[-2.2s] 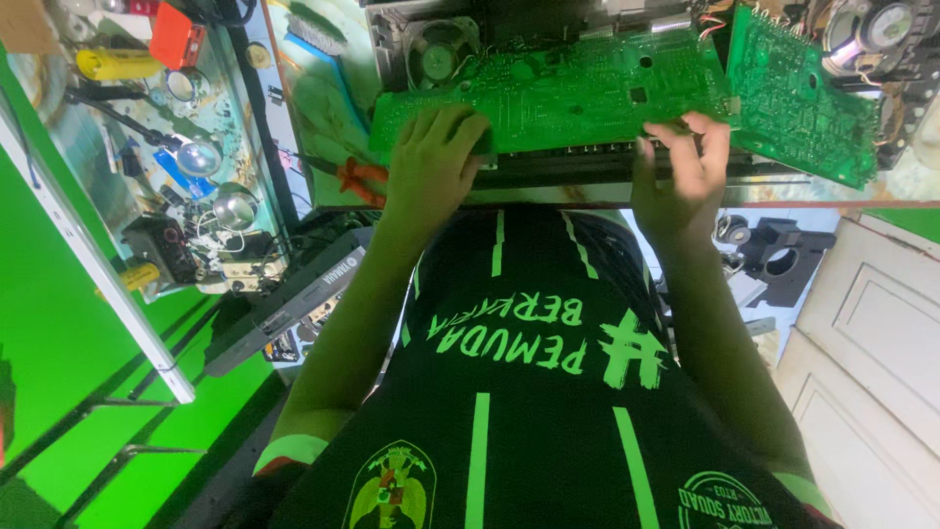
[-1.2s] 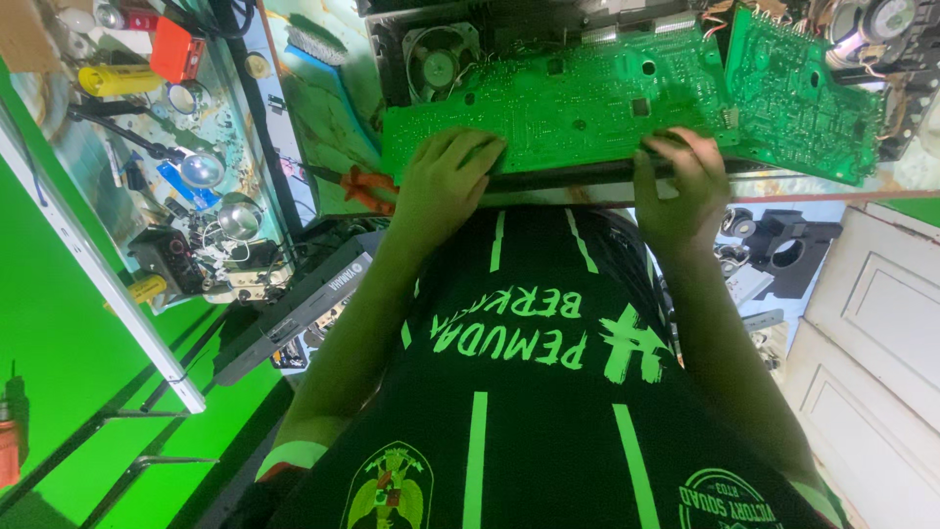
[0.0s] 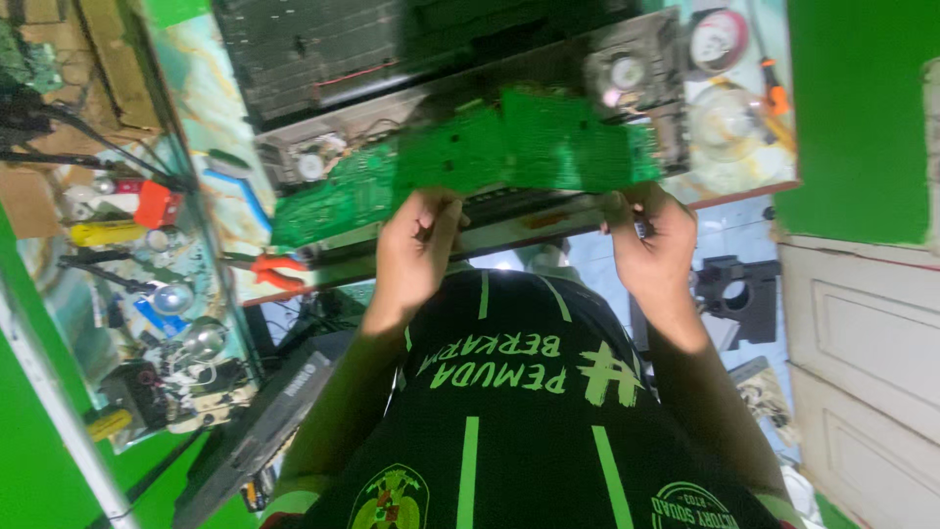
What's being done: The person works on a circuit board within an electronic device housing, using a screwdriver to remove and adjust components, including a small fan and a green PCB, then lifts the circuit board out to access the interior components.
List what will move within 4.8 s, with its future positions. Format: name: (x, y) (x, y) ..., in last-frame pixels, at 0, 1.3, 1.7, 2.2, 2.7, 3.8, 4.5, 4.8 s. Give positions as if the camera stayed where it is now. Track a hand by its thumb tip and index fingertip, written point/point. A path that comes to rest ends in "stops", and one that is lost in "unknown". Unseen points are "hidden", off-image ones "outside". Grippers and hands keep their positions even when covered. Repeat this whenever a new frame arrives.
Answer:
long green circuit board: (385, 179) (319, 240) stops
short green circuit board: (573, 144) (484, 199) (487, 200) (492, 203) (487, 204) (498, 191) stops
left hand: (455, 212)/(454, 213) (424, 232)/(437, 240) (440, 246)/(452, 253) (458, 249)/(454, 269) (449, 246)/(427, 254) (440, 238)/(438, 254) (443, 239)/(433, 252) (441, 238)/(431, 249)
right hand: (611, 193)/(613, 203) (568, 229)/(572, 244) (578, 217)/(581, 214) (575, 217)/(584, 208) (568, 216)/(575, 209) (577, 207)/(583, 197) (582, 214)/(587, 207) (577, 216)/(591, 204)

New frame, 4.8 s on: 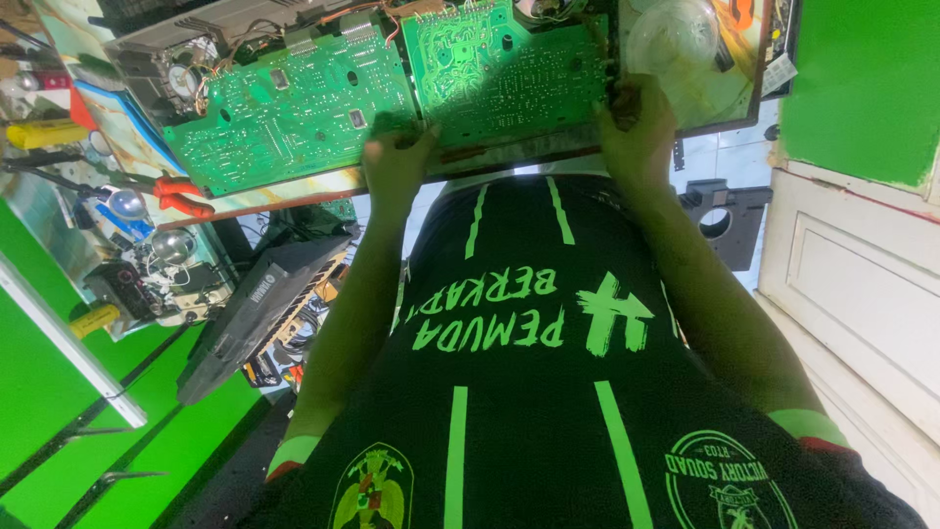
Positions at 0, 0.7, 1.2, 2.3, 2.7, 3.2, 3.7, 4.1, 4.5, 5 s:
short green circuit board: (507, 75) (498, 73) (492, 73) (494, 77) (498, 73) (499, 76) (499, 79) (504, 99) stops
left hand: (433, 130)/(421, 144) (425, 126)/(417, 140) (417, 127)/(412, 141) (429, 135)/(418, 149) (436, 133)/(420, 146) (439, 139)/(422, 147) (440, 139)/(422, 151) (398, 142)/(396, 157) (356, 148)/(360, 151) (209, 182)/(200, 170)
right hand: (599, 107)/(617, 91) (599, 108)/(603, 87) (597, 105)/(598, 90) (599, 108)/(602, 91) (601, 104)/(607, 90) (599, 107)/(605, 93) (601, 110)/(609, 95) (597, 109)/(605, 112) (498, 99)/(501, 90) (381, 130)/(372, 109)

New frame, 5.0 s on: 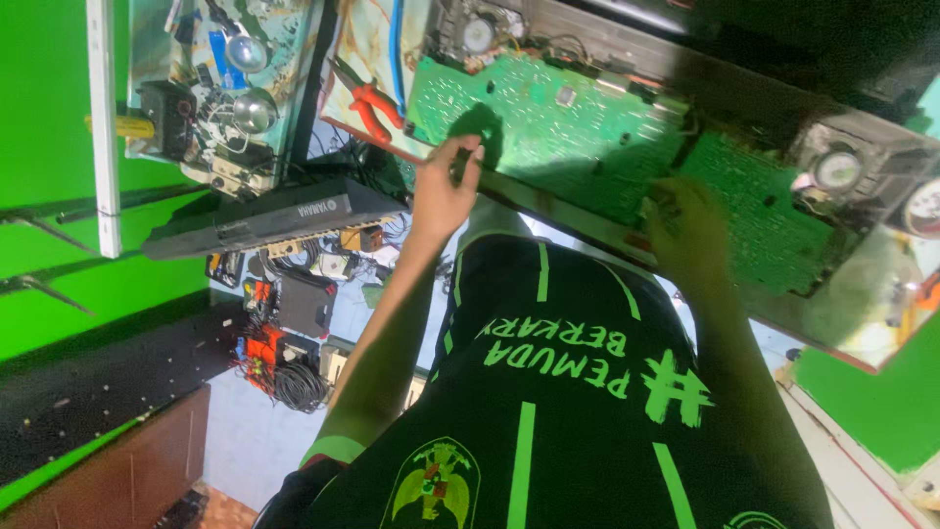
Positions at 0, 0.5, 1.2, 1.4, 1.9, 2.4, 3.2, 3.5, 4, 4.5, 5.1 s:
long green circuit board: (549, 132) (588, 169) (601, 189) (600, 190) (602, 196) (602, 193) (611, 188) (609, 189) (626, 171) (635, 147) (642, 145)
left hand: (478, 152)/(475, 138) (473, 166)/(467, 88) (468, 166)/(486, 95) (469, 164)/(484, 96) (478, 159)/(486, 99) (478, 147)/(486, 94) (482, 148)/(490, 99) (482, 150)/(488, 92) (499, 138)/(487, 104) (526, 127)/(494, 86) (555, 132)/(499, 91)
right hand: (648, 202)/(654, 182) (557, 182)/(578, 148) (488, 211)/(500, 132) (486, 217)/(502, 135) (497, 222)/(502, 140) (493, 216)/(505, 136) (505, 210)/(515, 141) (568, 176)/(618, 129) (632, 139)/(661, 118) (640, 106)/(656, 88) (645, 103)/(658, 89)

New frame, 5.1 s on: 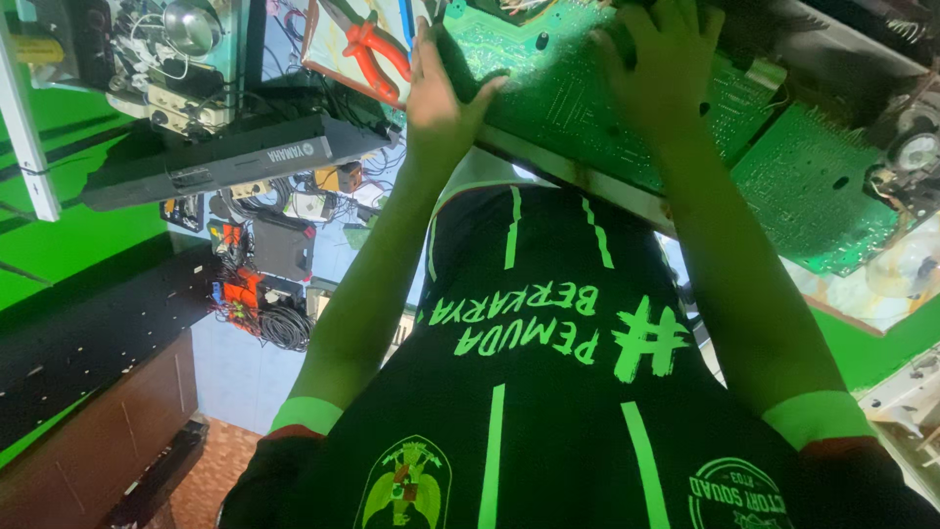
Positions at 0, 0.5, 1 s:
right hand: (607, 45)/(623, 26) (601, 38)/outside unknown

